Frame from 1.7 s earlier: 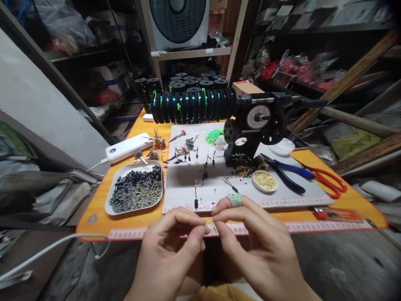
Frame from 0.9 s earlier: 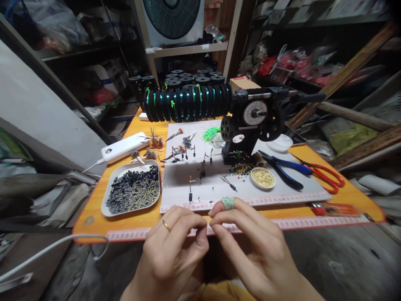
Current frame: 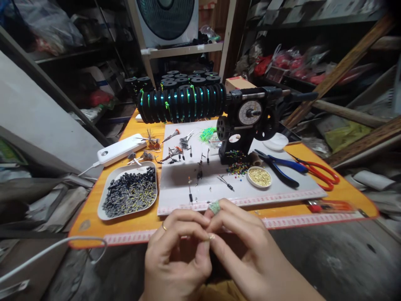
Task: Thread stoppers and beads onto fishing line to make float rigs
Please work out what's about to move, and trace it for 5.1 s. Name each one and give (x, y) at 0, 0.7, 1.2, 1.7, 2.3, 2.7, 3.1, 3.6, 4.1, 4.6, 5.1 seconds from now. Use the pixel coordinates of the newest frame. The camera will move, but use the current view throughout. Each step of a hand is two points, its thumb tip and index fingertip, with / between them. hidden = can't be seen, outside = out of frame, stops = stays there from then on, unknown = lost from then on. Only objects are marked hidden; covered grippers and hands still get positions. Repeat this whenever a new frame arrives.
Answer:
fishing line rig with black float seat: (190, 197) (189, 196) (191, 199) (188, 196) (196, 187) (196, 179) (194, 181) (197, 181) (201, 181) (208, 182) (207, 180)
left hand: (203, 235)/(209, 245) (200, 235)/(205, 237) (206, 239)/(207, 247) (204, 232)/(205, 239) (206, 217)/(208, 220) (201, 209)/(210, 204) (201, 204)/(204, 206) (206, 205)/(208, 206) stops
right hand: (214, 234)/(212, 249) (222, 229)/(217, 239) (212, 238)/(211, 251) (220, 235)/(205, 228) (223, 213)/(215, 217) (221, 202)/(217, 207) (221, 204)/(219, 208) (225, 203)/(222, 205) (232, 203)/(229, 206) (243, 203)/(238, 205) (242, 203)/(237, 205)

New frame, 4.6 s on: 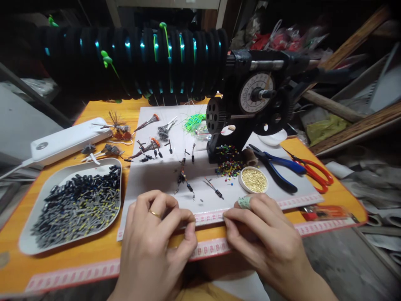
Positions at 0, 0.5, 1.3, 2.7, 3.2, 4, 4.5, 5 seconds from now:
red-handled scissors: (311, 170) (311, 170) (311, 170) (326, 170) outside outside (306, 255) (339, 179)
fishing line rig with black float seat: (190, 188) (189, 186) (183, 226) hidden (184, 230) (175, 235) (183, 229) (181, 235)
left hand: (183, 219)/(189, 220) (182, 221)/(189, 224) (209, 262)/(209, 267) unknown
right hand: (232, 217)/(226, 221) (231, 218)/(226, 222) outside (326, 168)/(329, 162) outside outside unknown

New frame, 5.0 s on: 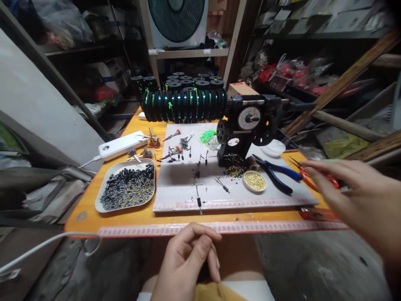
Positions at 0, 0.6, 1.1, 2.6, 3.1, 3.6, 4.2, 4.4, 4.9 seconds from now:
fishing line rig with black float seat: (199, 201) (218, 185) (201, 189) hidden hidden (180, 180) stops
small grey stopper: hidden hidden hidden hidden (107, 200) (108, 191) (158, 242) (158, 245) (157, 247)
left hand: (212, 232)/(218, 241) (209, 227)/(210, 238) (181, 180)/(186, 173) (95, 209)/(106, 206) (110, 202)/(115, 205) (109, 196)/(108, 196) (161, 237)/(157, 242) (160, 242)/(156, 250) (159, 242)/(160, 248)
right hand: (298, 175)/(290, 174) (210, 179)/(209, 191) (198, 187)/(202, 201) unknown

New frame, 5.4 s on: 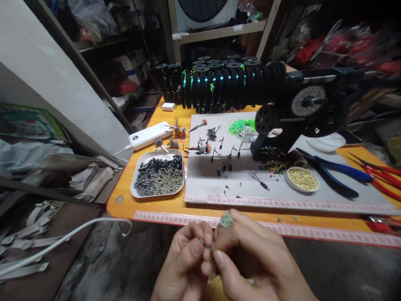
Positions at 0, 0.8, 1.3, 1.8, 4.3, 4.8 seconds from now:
fishing line rig with black float seat: (219, 172) (223, 173) (230, 164) (234, 165) hidden (218, 169)
small grey stopper: (204, 242) (205, 250) hidden hidden hidden hidden
small brass fitting: hidden hidden hidden hidden (280, 221) (243, 239)
left hand: (206, 238)/(203, 243) (210, 247)/(204, 253) (227, 262)/(224, 276) (222, 232)/(220, 240) unknown
right hand: (222, 250)/(219, 271) (218, 251)/(207, 259) (228, 248)/(227, 258) (303, 164)/(295, 166) (277, 219)/(271, 225) (251, 241)/(244, 248)

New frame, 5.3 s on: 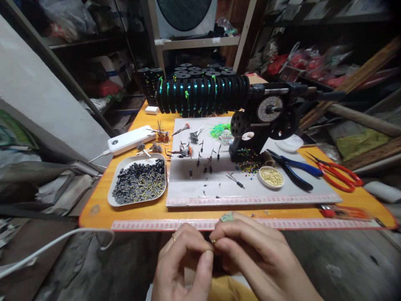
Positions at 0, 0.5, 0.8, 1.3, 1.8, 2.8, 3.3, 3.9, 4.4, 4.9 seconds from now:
fishing line rig with black float seat: (191, 173) (183, 172) (203, 171) (194, 183) (198, 183) (200, 183) (198, 183) (215, 180) (214, 186) (201, 187)
small brass fitting: (214, 242) hidden hidden hidden (204, 239) (207, 244) hidden hidden hidden (228, 220)
left hand: (208, 248)/(212, 263) (205, 247)/(210, 251) (210, 256)/(216, 256) (206, 243)/(212, 241) (215, 242)/(198, 228) (215, 250)/(198, 226) (219, 250)/(222, 249) (210, 223)/(211, 232) (232, 221)/(252, 210) (216, 218)/(225, 225)
right hand: (220, 241)/(214, 252) (216, 251)/(206, 246) (221, 263)/(221, 280) (217, 243)/(223, 242) (212, 244)/(224, 248) (216, 240)/(232, 244) (216, 235)/(226, 234) (240, 238)/(236, 240) (261, 231)/(259, 234) (250, 216)/(261, 218)

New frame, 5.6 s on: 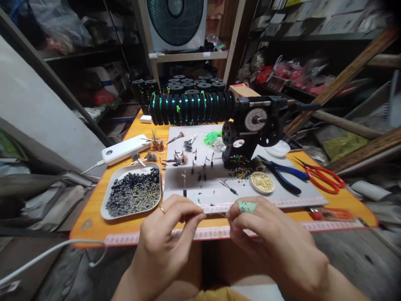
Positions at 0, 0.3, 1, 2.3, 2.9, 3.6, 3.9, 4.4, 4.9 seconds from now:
small brass fitting: (216, 219) (215, 215) (210, 215) (203, 214) (199, 218) (205, 215) (203, 216) (207, 216) hidden
left hand: (196, 216)/(204, 219) (203, 219)/(214, 220) (206, 218)/(209, 223) (193, 216)/(199, 223) (197, 213)/(196, 220) (198, 220)/(202, 225) (191, 220)/(192, 227) (195, 224)/(204, 223) (206, 223)/(203, 230)
right hand: (233, 224)/(226, 232) (231, 226)/(221, 230) (231, 212)/(220, 212) (212, 217)/(206, 221) (219, 217)/(207, 214) (214, 218)/(208, 219) (215, 214)/(212, 220) (209, 221)/(210, 221) (210, 222)/(203, 227)

